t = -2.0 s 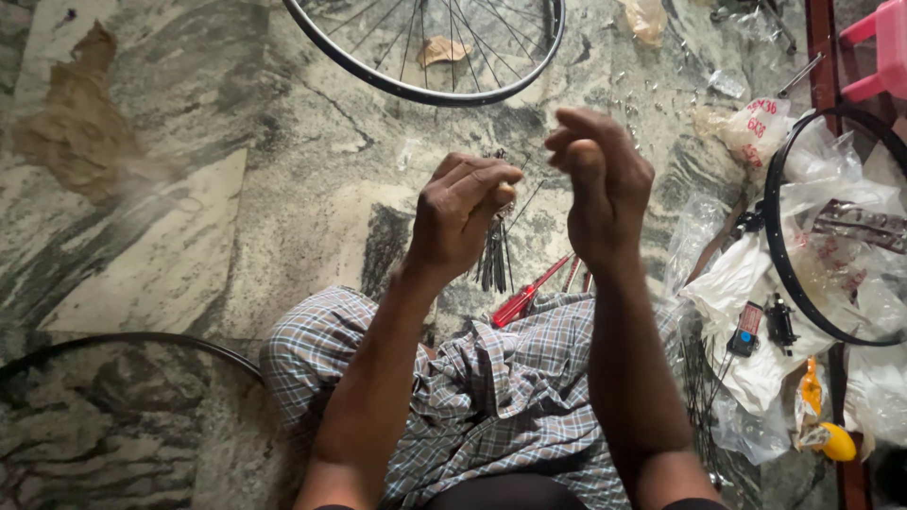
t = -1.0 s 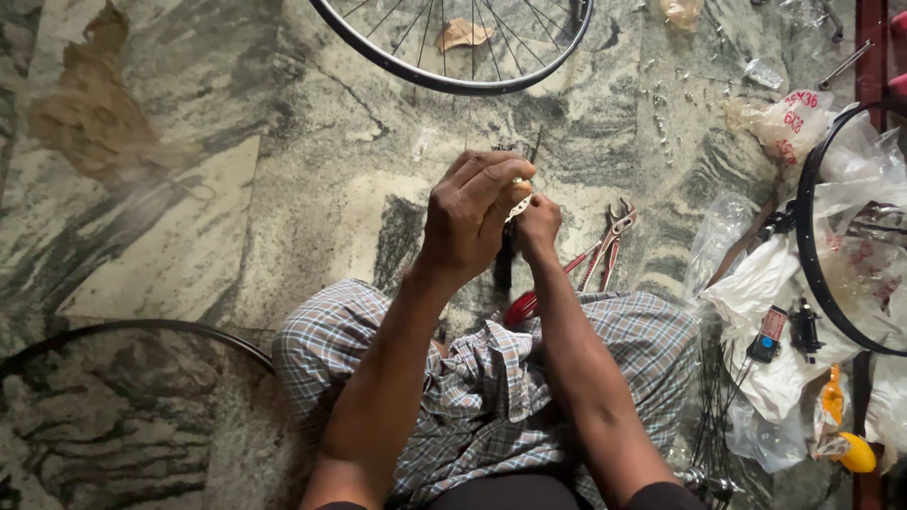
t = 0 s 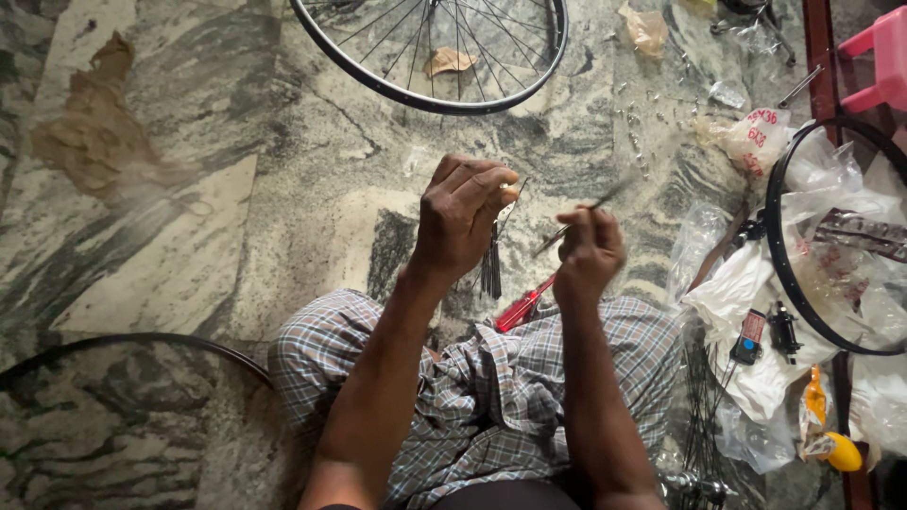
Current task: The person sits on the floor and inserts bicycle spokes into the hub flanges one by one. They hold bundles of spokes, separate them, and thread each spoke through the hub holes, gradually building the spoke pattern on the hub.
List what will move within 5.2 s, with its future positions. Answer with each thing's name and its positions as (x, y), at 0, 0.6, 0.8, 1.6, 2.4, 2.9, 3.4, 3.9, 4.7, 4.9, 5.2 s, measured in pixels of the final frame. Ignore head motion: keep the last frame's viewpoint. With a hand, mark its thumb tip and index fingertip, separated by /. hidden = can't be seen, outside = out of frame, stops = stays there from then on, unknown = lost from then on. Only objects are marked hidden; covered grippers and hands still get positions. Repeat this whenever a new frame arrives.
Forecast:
small bunch of black spokes: (585, 215) (693, 235) (690, 234) (601, 211) (712, 190) (711, 189) (712, 186) (714, 187) (676, 187) (670, 183) (661, 175)
right hand: (581, 212)/(575, 211) (634, 222)/(617, 205) (626, 215)/(610, 201) (579, 185)/(568, 194) (649, 188)/(629, 184) (649, 183)/(626, 182) (659, 180)/(634, 181) (674, 179)/(644, 179) (624, 178)/(606, 186) (531, 185)/(552, 195) (626, 170)/(605, 167)

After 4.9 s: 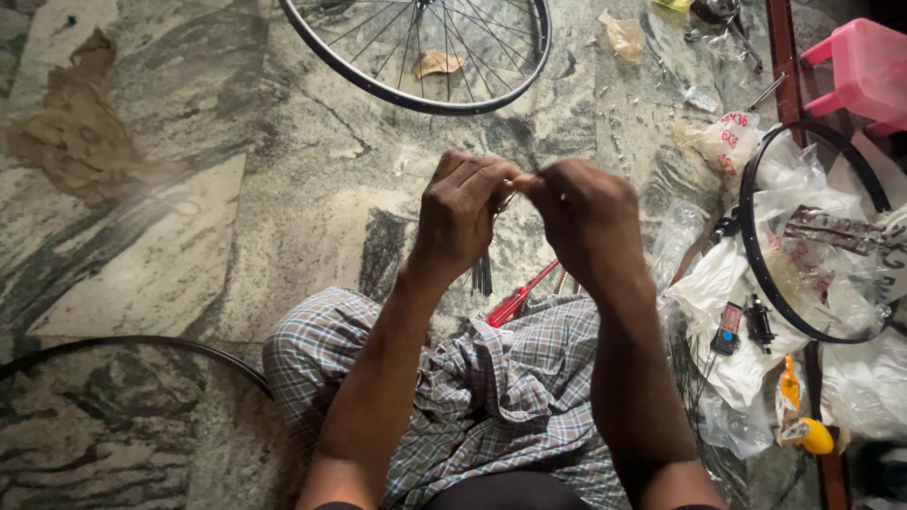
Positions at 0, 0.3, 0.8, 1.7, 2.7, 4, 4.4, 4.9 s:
silver bicycle hub: (503, 197) (495, 191) (494, 192) (498, 205) (498, 204) (503, 201) (485, 189) (465, 191)
small bunch of black spokes: (658, 173) (650, 165) (675, 157) (594, 108) hidden hidden hidden hidden
left hand: (507, 178)/(508, 167) (499, 171)/(497, 160) (501, 173)/(499, 163) (505, 184)/(508, 171) (504, 180)/(508, 169) (509, 177)/(510, 168) (486, 162)/(494, 163) (486, 179)/(470, 174)
right hand: (525, 179)/(544, 189) (617, 161)/(597, 159) (602, 163)/(581, 163) (539, 139)/(543, 152) (532, 194)/(541, 189) (571, 212)/(564, 219) (588, 214)/(585, 218) (475, 216)/(495, 225)

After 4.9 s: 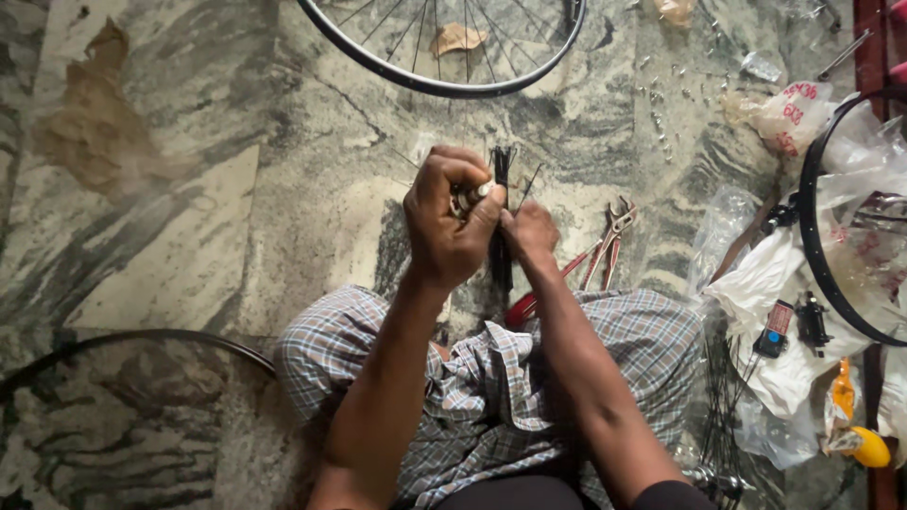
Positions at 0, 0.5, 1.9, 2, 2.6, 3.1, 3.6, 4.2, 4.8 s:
silver bicycle hub: (473, 197) (487, 193) (496, 197) (496, 199) (505, 205) (505, 212) (501, 219) (503, 218) (510, 222)
small bunch of black spokes: hidden (522, 228) (737, 269) (730, 274) (731, 285) (552, 208) (705, 153) hidden hidden
left hand: (497, 183)/(479, 179) (512, 193)/(508, 179) (520, 199)/(510, 186) (520, 199)/(510, 186) (531, 210)/(519, 198) (533, 213)/(526, 202) (529, 216)/(528, 201) (528, 214)/(528, 201) (523, 213)/(521, 198)
right hand: (496, 205)/(517, 215) (521, 211)/(520, 221) (712, 270)/(698, 237) (688, 268)/(678, 234) (665, 270)/(656, 242) (531, 217)/(548, 216) (633, 177)/(620, 168) (577, 191)/(571, 180) (475, 267)/(492, 196)

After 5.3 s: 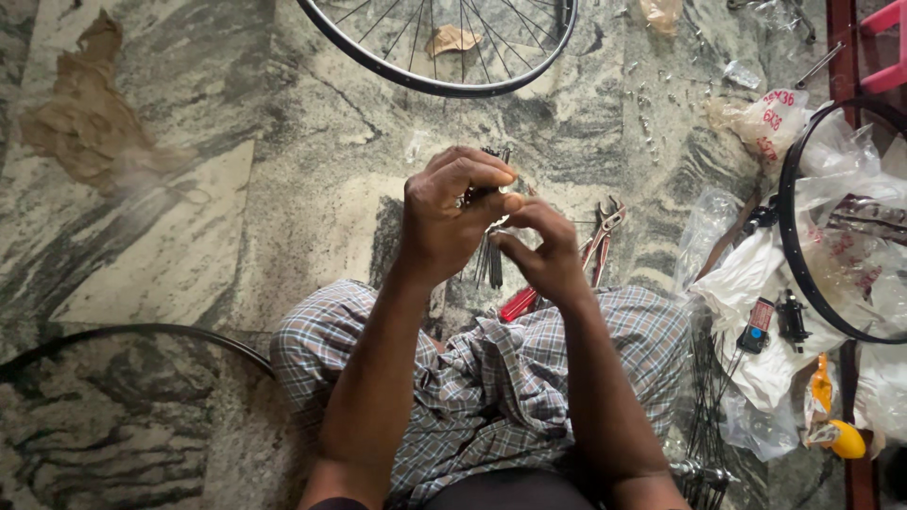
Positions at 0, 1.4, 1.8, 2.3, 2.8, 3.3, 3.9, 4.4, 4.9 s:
silver bicycle hub: (493, 207) (485, 201) (488, 196) (569, 163) (614, 239) (605, 277) (587, 205) (500, 149) (489, 93)
left hand: (515, 194)/(504, 182) (505, 177)/(485, 173) (507, 173)/(490, 155) (543, 232)/(538, 211) (475, 159)/(474, 175) (650, 133)/(571, 147) (582, 149)/(594, 24) (488, 78)/(495, 76) (435, 65)/(451, 74)
right hand: (491, 237)/(502, 222) (460, 226)/(475, 187) (497, 222)/(493, 205) (595, 209)/(601, 184) (643, 226)/(648, 209) (627, 274)/(645, 252) (626, 99)/(597, 111) (477, 42)/(475, 38) (547, 212)/(551, 202)

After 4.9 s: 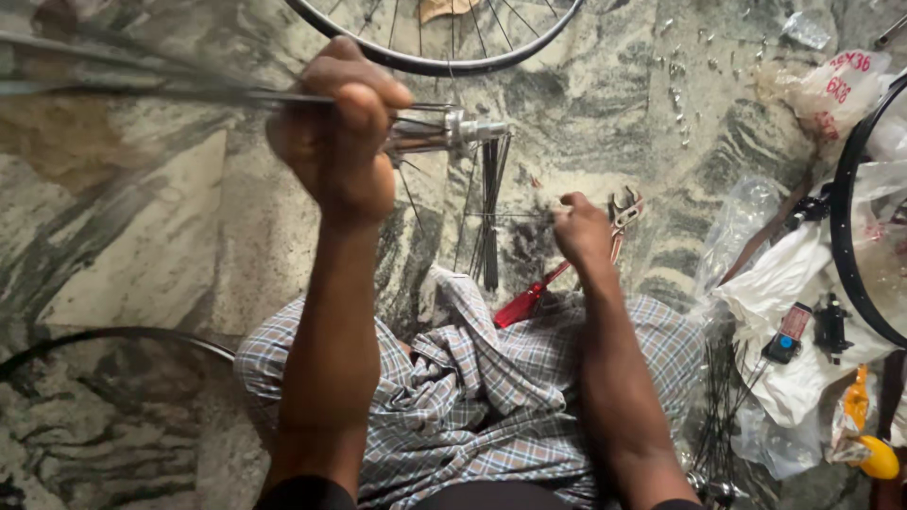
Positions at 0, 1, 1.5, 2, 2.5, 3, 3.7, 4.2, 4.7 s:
silver bicycle hub: (432, 132) (423, 206) (435, 223) (442, 220) (437, 249) (420, 264) (441, 254) (453, 253) (457, 259)
large bundle of black spokes: (490, 213) (512, 222) (557, 210) (553, 209) (589, 205) (611, 196) (575, 197) (582, 192) (647, 208)
left hand: (352, 108)/(389, 103) (308, 128)/(339, 135) (354, 137)/(386, 143) (389, 137)/(416, 155) (373, 133)/(404, 161) (329, 176)/(386, 196) (364, 158)/(409, 181) (393, 165)/(428, 184) (368, 160)/(416, 182)
right hand: (558, 207)/(565, 194) (515, 185)/(521, 185) (557, 182)/(554, 180) (555, 185)/(547, 186) (580, 193)/(579, 185) (605, 189)/(593, 194) (568, 193)/(564, 202) (568, 192)/(564, 191) (637, 188)/(623, 184)

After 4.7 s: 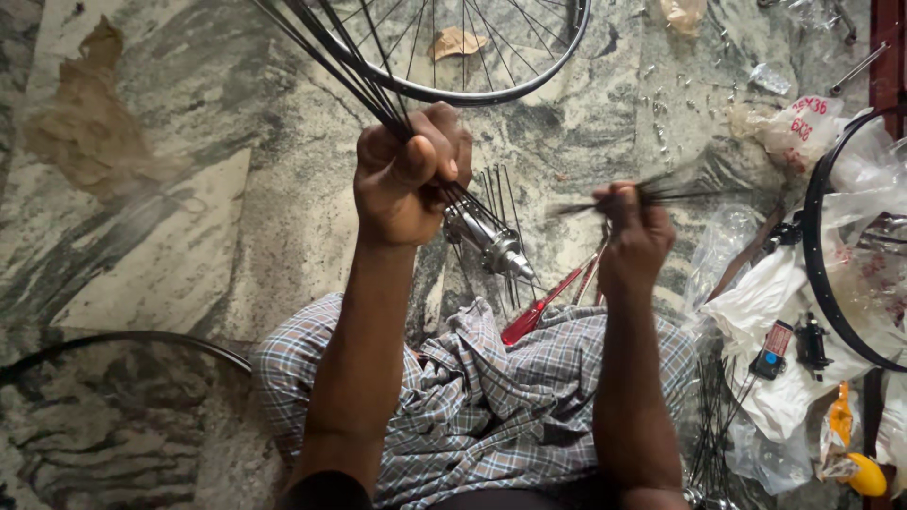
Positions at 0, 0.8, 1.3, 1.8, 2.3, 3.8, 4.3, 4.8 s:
large bundle of black spokes: (638, 200) (655, 318) (638, 313) (628, 312) (610, 300) (651, 300) (610, 275) (657, 282)
left hand: (412, 150)/(445, 175) (400, 167)/(435, 190) (364, 145)/(421, 189) (401, 142)/(445, 176) (426, 151)/(463, 181) (373, 142)/(408, 168) (386, 140)/(416, 166) (354, 134)/(396, 164)
right hand: (623, 194)/(610, 192) (625, 295)/(617, 271) (609, 294)/(602, 265) (594, 289)/(588, 263) (578, 282)/(572, 257) (618, 280)/(610, 253) (559, 250)/(551, 227) (607, 261)/(593, 233)

